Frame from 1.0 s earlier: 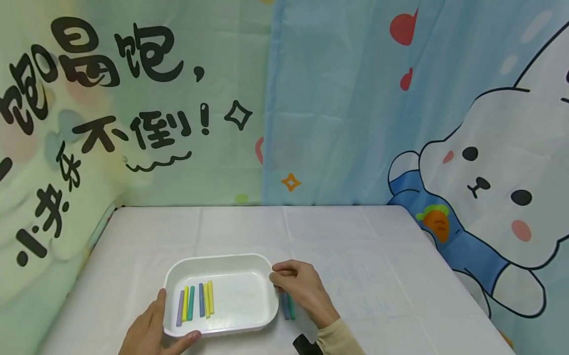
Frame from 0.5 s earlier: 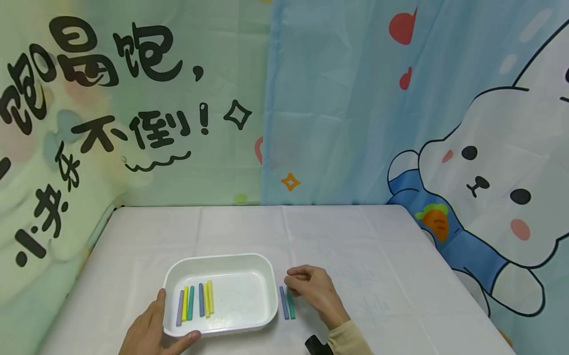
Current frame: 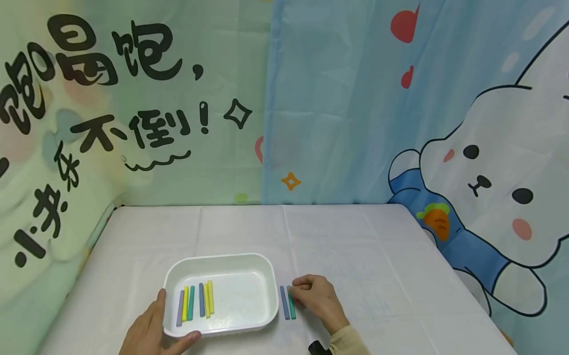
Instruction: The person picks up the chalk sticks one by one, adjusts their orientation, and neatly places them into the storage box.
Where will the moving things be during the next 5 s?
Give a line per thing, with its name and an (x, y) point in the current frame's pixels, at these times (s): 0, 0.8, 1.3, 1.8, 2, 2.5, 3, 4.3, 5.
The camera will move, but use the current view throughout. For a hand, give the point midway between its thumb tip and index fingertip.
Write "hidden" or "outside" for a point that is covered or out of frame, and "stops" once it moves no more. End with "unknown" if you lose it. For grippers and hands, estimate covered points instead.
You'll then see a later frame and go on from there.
green chalk stick: (292, 303) (291, 303) (291, 294) (270, 281) (258, 284) (240, 288) (232, 287) (216, 295) (215, 297)
right hand: (309, 280) (309, 283) (307, 273) (289, 260) (279, 263) (261, 267) (254, 268) (240, 275) (239, 276)

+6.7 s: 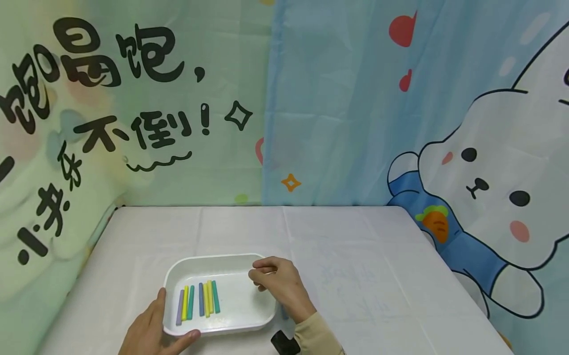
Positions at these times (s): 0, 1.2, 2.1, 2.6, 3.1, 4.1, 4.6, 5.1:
blue chalk stick: (284, 311) (284, 311) (284, 311) (283, 303) (286, 301) (279, 282) (264, 279) (240, 282)
right hand: (272, 263) (300, 268) (300, 281) (300, 284) (303, 283) (297, 264) (284, 261) (262, 264)

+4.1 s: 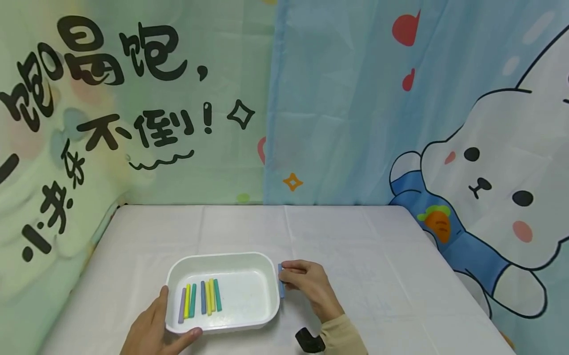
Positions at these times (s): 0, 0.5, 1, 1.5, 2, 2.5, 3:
blue chalk stick: (281, 281) (267, 278) (242, 281) (234, 282) (227, 284) (223, 289) (222, 290)
right hand: (299, 263) (286, 260) (264, 263) (256, 265) (250, 266) (246, 272) (245, 273)

